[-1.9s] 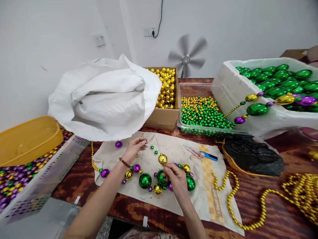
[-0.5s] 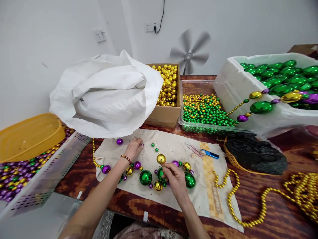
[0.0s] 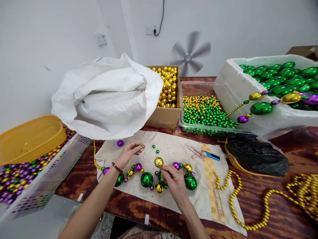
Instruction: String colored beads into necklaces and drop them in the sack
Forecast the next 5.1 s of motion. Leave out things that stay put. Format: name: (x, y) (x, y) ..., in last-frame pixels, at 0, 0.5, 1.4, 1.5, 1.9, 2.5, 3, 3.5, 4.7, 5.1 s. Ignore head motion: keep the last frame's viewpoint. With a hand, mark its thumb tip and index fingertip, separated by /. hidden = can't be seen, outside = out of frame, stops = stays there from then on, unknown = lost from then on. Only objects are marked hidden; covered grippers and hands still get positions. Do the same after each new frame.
long beading needle: (157, 153) (150, 155) (159, 151) (159, 151) (155, 153) (154, 153) (157, 151) (155, 150) (151, 150) (149, 155)
small green bead: (154, 147) (154, 147) (154, 147) (155, 146) (147, 139) (147, 141) (157, 151) (155, 151) (151, 151) (150, 156)
medium gold bead: hidden hidden hidden hidden hidden hidden hidden hidden (137, 134) (146, 153)
left hand: (141, 147)/(143, 147) (141, 139)/(143, 138) (154, 148)/(157, 149) (155, 147)/(157, 148) (147, 138)/(150, 137) (147, 141)/(149, 135) (136, 140)/(137, 139) (135, 145)/(139, 144) (133, 137)/(133, 133) (134, 136)/(134, 135)

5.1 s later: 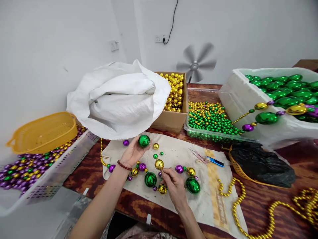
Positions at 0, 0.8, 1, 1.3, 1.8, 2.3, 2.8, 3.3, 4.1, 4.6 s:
large green bead: (144, 141) (145, 138) (146, 141) (149, 145) (147, 145) (144, 144) (144, 145) (141, 147) stops
medium purple bead: (126, 143) (126, 143) (126, 143) (126, 143) (126, 143) (126, 143) (126, 143) (130, 141) (139, 136) (140, 137)
left hand: (141, 136)/(141, 135) (141, 131)/(144, 131) (144, 134)/(146, 132) (146, 140)/(148, 135) (144, 139)/(146, 136) (141, 138)/(142, 136) (145, 147)/(147, 143) (129, 143)/(130, 143) (138, 136)/(138, 133) (139, 137)/(139, 134)
right hand: (163, 172)/(159, 174) (163, 176)/(159, 177) (162, 173)/(158, 175) (161, 170)/(157, 172) (160, 169)/(157, 170) (159, 169)/(158, 171) (167, 168)/(166, 171) (166, 168)/(164, 171) (162, 171)/(160, 173) (162, 171)/(160, 173)

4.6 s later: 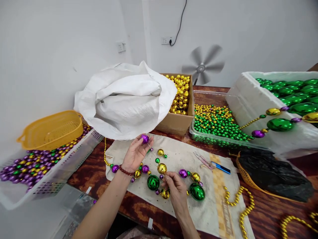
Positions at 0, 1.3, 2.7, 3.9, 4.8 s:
long beading needle: (156, 158) (154, 157) (162, 152) (156, 158) (158, 158)
medium gold bead: (162, 169) (161, 169) (165, 161) (162, 167) (162, 164)
small green bead: (158, 161) (157, 161) (162, 153) (157, 159) (158, 157)
medium purple bead: (145, 139) (146, 140) (159, 146) (153, 153) (154, 151)
small gold bead: hidden hidden (141, 156) (145, 140) (150, 144)
left hand: (144, 138)/(144, 136) (144, 141)/(145, 136) (143, 156)/(144, 155) (145, 140)/(146, 137) (150, 142)/(150, 142)
right hand: (166, 175)/(163, 176) (165, 175)/(163, 176) (169, 166)/(167, 169) (166, 171)/(164, 175) (165, 168)/(165, 171)

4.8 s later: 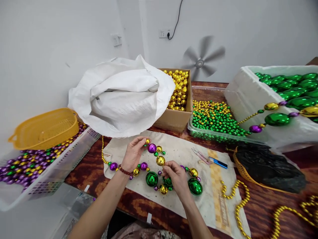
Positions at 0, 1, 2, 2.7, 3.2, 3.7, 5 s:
bead necklace strand: (152, 179) (154, 180) (146, 178) (148, 190) (159, 211) (157, 214) (153, 181)
long beading needle: (157, 155) (152, 147) (152, 130) (179, 108) (253, 105) (301, 125) (181, 133)
medium gold bead: (160, 161) (158, 165) hidden hidden hidden hidden (151, 163)
small green bead: (156, 154) hidden hidden hidden hidden hidden (146, 162)
medium purple bead: (152, 148) hidden hidden hidden hidden hidden (142, 159)
left hand: (148, 140)/(147, 139) (151, 142)/(151, 144) (161, 159)/(162, 159) (164, 162)/(167, 152) (172, 166)/(175, 162) (163, 160)/(166, 158) (140, 153)/(141, 152)
right hand: (163, 165)/(164, 168) (154, 154)/(152, 157) (152, 136)/(154, 139) (173, 127)/(178, 130) (224, 127)/(225, 132) (255, 141)/(248, 145) (180, 151)/(178, 151)

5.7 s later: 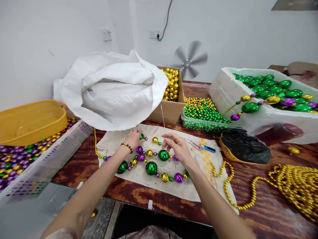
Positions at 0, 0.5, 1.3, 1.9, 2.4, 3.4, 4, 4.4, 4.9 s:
long beading needle: (163, 119) (149, 136) (140, 143) (140, 143) (141, 143) (152, 121) (143, 132) (139, 133) (140, 129)
large green bead: (141, 136) (135, 134) (126, 124) (126, 124) (129, 126) (154, 129) (147, 136) (144, 139) (144, 134)
small purple bead: (146, 139) (146, 139) (146, 139) (146, 139) (146, 139) hidden (132, 124) (129, 122) (136, 123)
left hand: (143, 139)/(143, 134) (135, 135)/(135, 129) (121, 121)/(125, 118) (122, 122)/(125, 119) (126, 125)/(128, 119) (150, 136)/(149, 137) (132, 122)/(134, 120) (128, 120)/(130, 120) (135, 119)/(138, 121)
right hand: (165, 139)/(162, 138) (155, 152)/(153, 153) (150, 157)/(146, 159) (149, 156)/(146, 158) (149, 155)/(145, 157) (156, 139)/(155, 141) (153, 143)/(150, 146) (152, 145)/(149, 149) (151, 142)/(149, 140)

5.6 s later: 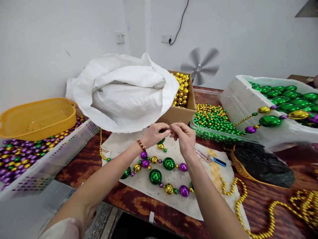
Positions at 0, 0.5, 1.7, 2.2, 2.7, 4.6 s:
long beading needle: (170, 128) (167, 133) (156, 146) (158, 148) (150, 143) (151, 136)
large green bead: (160, 140) (151, 144) hidden hidden (137, 147) (137, 147)
medium gold bead: (160, 146) (160, 146) (160, 146) (160, 140) (144, 125) (155, 145)
left hand: (169, 131)/(172, 135) (162, 137)/(165, 140) (153, 139)/(157, 139) (161, 140)/(163, 137) (142, 123)/(144, 122) unknown
right hand: (176, 122)/(174, 126) (176, 124)/(173, 129) (154, 159)/(150, 158) (158, 158)/(155, 159) (155, 159)/(151, 159) (157, 154)/(153, 153)

